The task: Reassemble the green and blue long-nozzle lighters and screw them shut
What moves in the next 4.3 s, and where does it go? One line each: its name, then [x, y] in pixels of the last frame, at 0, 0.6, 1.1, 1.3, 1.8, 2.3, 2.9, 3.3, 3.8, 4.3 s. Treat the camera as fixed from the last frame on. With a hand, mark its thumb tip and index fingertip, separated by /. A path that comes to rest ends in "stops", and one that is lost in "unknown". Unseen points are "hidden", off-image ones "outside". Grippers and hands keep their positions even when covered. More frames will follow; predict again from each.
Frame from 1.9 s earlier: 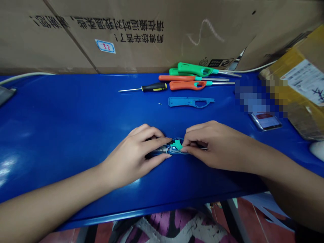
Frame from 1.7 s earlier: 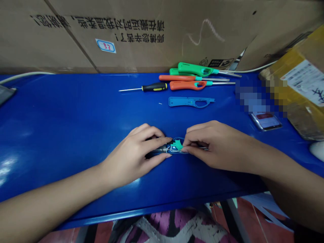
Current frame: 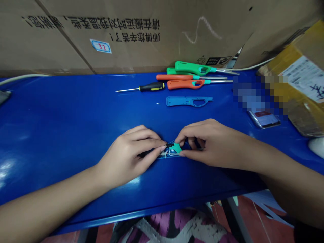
left hand: [163, 149]/[170, 148] [169, 162]/[171, 149] [165, 163]/[168, 151] [166, 162]/[168, 151] [168, 159]/[168, 150] [168, 158]/[169, 142] [168, 158]/[168, 140] [170, 160]/[172, 141] [170, 160]/[172, 143] [169, 159]/[172, 144]
right hand: [182, 153]/[177, 148] [186, 154]/[178, 151] [180, 158]/[177, 151] [175, 149]/[173, 147] [176, 149]/[173, 149] [179, 147]/[177, 147] [178, 139]/[178, 142] [177, 144]/[176, 150] [176, 142]/[174, 149] [179, 143]/[175, 149]

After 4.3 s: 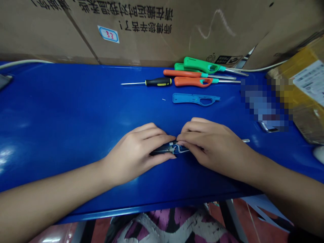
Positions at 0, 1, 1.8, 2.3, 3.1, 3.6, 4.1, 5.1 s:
opened blue long-nozzle lighter with teal trigger: [178, 148] [182, 144] stops
left hand: [174, 157]/[177, 142] [170, 157]/[176, 145] [170, 157]/[176, 145] [170, 157]/[177, 143] [170, 155]/[181, 149] [179, 156]/[180, 149] [179, 152]/[179, 147] [179, 151]/[176, 148]
right hand: [184, 141]/[179, 147] [191, 144]/[193, 144] [187, 139]/[194, 146] [194, 147]/[193, 151] [196, 145]/[198, 152] [195, 144]/[197, 151] stops

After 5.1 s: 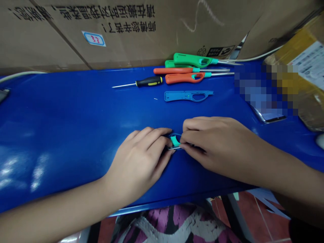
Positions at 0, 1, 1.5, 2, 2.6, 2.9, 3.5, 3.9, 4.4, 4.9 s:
opened blue long-nozzle lighter with teal trigger: [175, 142] [175, 143] [176, 144] [174, 143] [172, 143] [171, 144] [168, 140] [163, 132] [160, 130] [155, 125]
left hand: [172, 150]/[169, 147] [169, 156]/[174, 145] [165, 155]/[174, 145] [164, 156]/[174, 144] [170, 150]/[172, 136] [169, 148]/[173, 136] [167, 144]/[170, 132] [161, 137]/[163, 126] [160, 134]/[161, 123] [154, 129]/[156, 118]
right hand: [186, 142]/[189, 149] [182, 145]/[184, 147] [183, 142]/[189, 142] [179, 146]/[188, 145] [186, 144]/[190, 147] [186, 146]/[186, 149] [188, 139]/[189, 137] [190, 130]/[192, 134] [189, 128]/[191, 133] [181, 125]/[181, 129]

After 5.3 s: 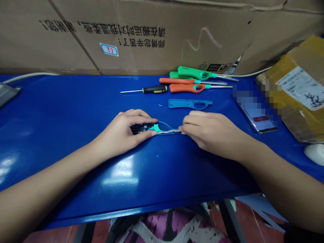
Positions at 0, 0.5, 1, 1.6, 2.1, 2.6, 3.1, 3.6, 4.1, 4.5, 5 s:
opened blue long-nozzle lighter with teal trigger: [159, 128] [160, 128] [161, 128] [163, 133] [163, 133] [163, 133] [163, 132] [163, 131] [163, 131] [164, 134] [159, 136]
left hand: [159, 133]/[160, 123] [159, 132]/[160, 122] [159, 131]/[160, 122] [160, 135]/[164, 124] [161, 136]/[164, 126] [161, 136]/[165, 127] [159, 135]/[164, 127] [160, 134]/[166, 127] [159, 134]/[164, 127] [163, 139]/[170, 129] [166, 143]/[171, 142]
right hand: [188, 130]/[184, 134] [190, 128]/[185, 135] [182, 132]/[181, 131] [172, 133]/[174, 134] [171, 135]/[172, 137] [172, 132]/[172, 134] [187, 131]/[188, 135] [191, 128]/[192, 135] [189, 131]/[189, 134] [188, 135]/[187, 136] [183, 140]/[182, 144]

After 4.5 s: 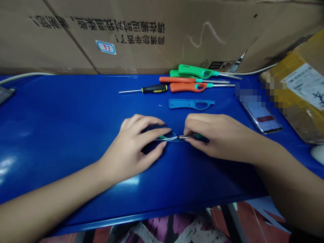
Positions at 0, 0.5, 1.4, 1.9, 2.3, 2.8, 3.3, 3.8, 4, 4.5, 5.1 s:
opened blue long-nozzle lighter with teal trigger: [165, 137] [160, 139] [158, 140] [160, 143] [161, 149] [159, 148] [157, 148] [159, 146] [159, 146] [157, 142] [159, 133]
left hand: [164, 142]/[171, 132] [167, 147]/[172, 145] [166, 149]/[171, 152] [167, 149]/[172, 146] [168, 158]/[171, 150] [166, 152]/[172, 146] [166, 149]/[171, 147] [168, 150]/[173, 147] [169, 148]/[174, 148] [164, 144]/[174, 130] [152, 135]/[154, 124]
right hand: [190, 137]/[189, 139] [185, 143]/[184, 147] [183, 143]/[183, 149] [178, 148]/[178, 150] [176, 154]/[179, 153] [174, 152]/[178, 154] [173, 148]/[178, 152] [176, 143]/[180, 150] [177, 142]/[179, 150] [172, 144]/[170, 142] [175, 134]/[174, 134]

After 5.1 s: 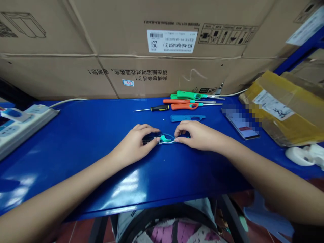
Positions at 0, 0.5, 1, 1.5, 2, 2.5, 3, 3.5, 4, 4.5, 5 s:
left hand: [161, 139]/[162, 133] [164, 141]/[164, 135] [164, 142]/[165, 135] [164, 142]/[165, 135] [163, 142]/[166, 136] [163, 143]/[168, 134] [162, 143]/[168, 137] [163, 144]/[167, 138] [162, 144]/[168, 139] [162, 146]/[169, 140] [165, 146]/[164, 141]
right hand: [177, 139]/[176, 140] [177, 140]/[178, 139] [171, 141]/[172, 140] [172, 142]/[173, 142] [171, 141]/[172, 143] [171, 140]/[173, 144] [171, 141]/[173, 144] [170, 141]/[173, 145] [170, 141]/[172, 146] [171, 142]/[171, 142] [173, 144]/[175, 147]

